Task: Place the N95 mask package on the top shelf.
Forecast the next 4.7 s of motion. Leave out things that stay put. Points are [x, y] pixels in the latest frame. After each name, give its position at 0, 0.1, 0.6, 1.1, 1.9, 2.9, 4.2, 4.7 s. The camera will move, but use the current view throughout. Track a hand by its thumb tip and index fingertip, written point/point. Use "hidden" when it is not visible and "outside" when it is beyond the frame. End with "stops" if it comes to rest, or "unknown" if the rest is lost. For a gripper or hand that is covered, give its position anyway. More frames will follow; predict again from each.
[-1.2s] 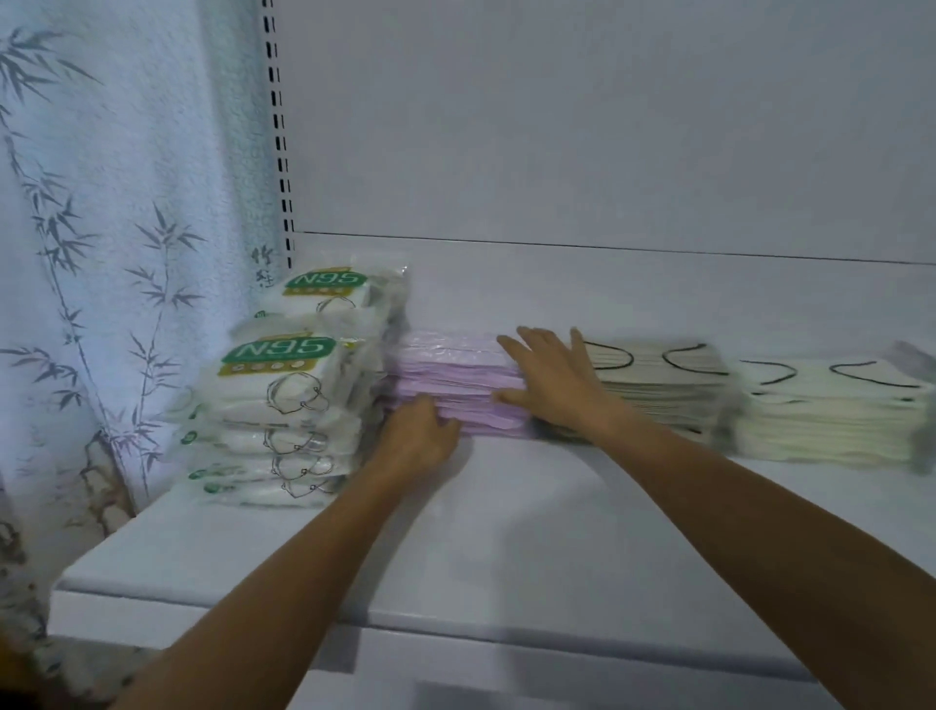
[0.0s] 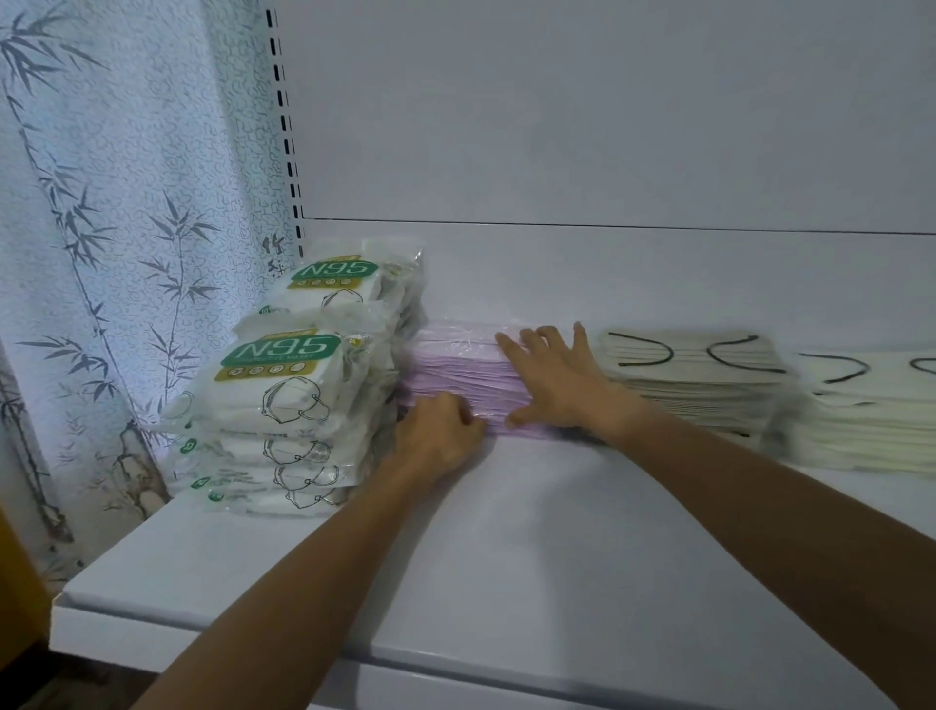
pack of purple masks: [483, 379] [482, 380] [479, 380] [476, 384] [481, 380] [462, 382] stops
pack of grey-beige masks: [687, 385] [687, 385] [687, 385] [687, 385] [687, 385] [672, 392] [661, 391] [661, 391]
left hand: [481, 417]/[468, 431] [482, 417]/[475, 429] [468, 401]/[462, 427] [504, 455]/[502, 418] [496, 446]/[488, 420] [657, 414]/[657, 408] [847, 452]/[834, 438] [859, 456]/[852, 437]
right hand: [501, 416]/[499, 326] [509, 403]/[503, 323] [494, 404]/[471, 331] [495, 412]/[473, 346] [499, 414]/[493, 333] [726, 419]/[738, 331] [916, 413]/[901, 348] [904, 436]/[895, 350]

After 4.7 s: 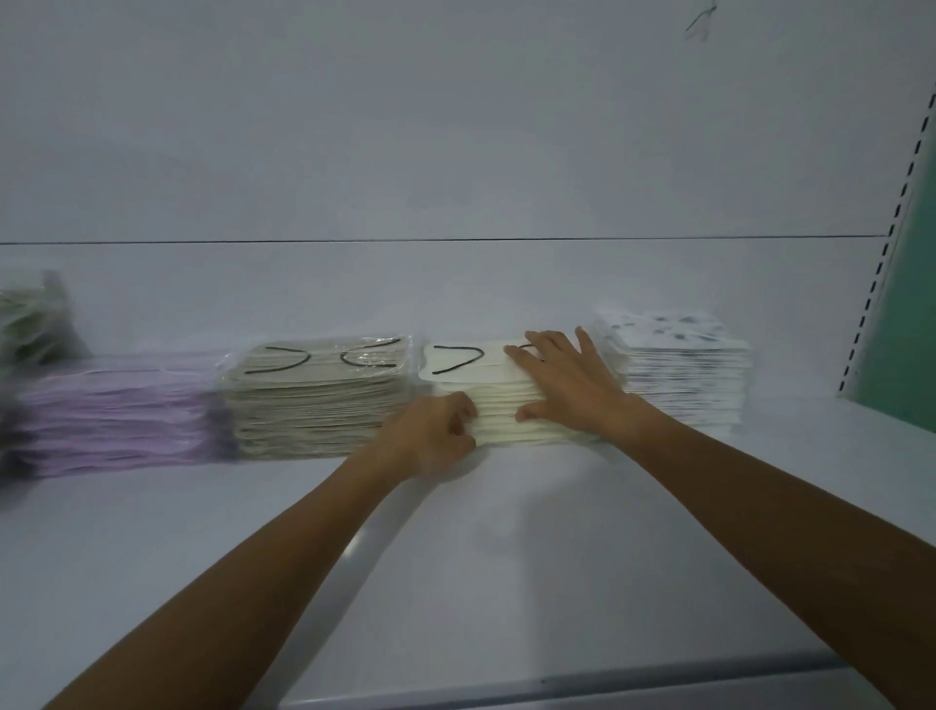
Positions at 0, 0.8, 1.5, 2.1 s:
pack of white patterned masks: [676, 369] [682, 372] [682, 374] [702, 366]
left hand: [467, 435]/[471, 419] [644, 364]/[637, 340] [656, 370]/[620, 318] [562, 422]/[546, 429]
right hand: [513, 412]/[507, 338] [745, 324]/[774, 298] [726, 327]/[716, 334] [619, 404]/[614, 367]

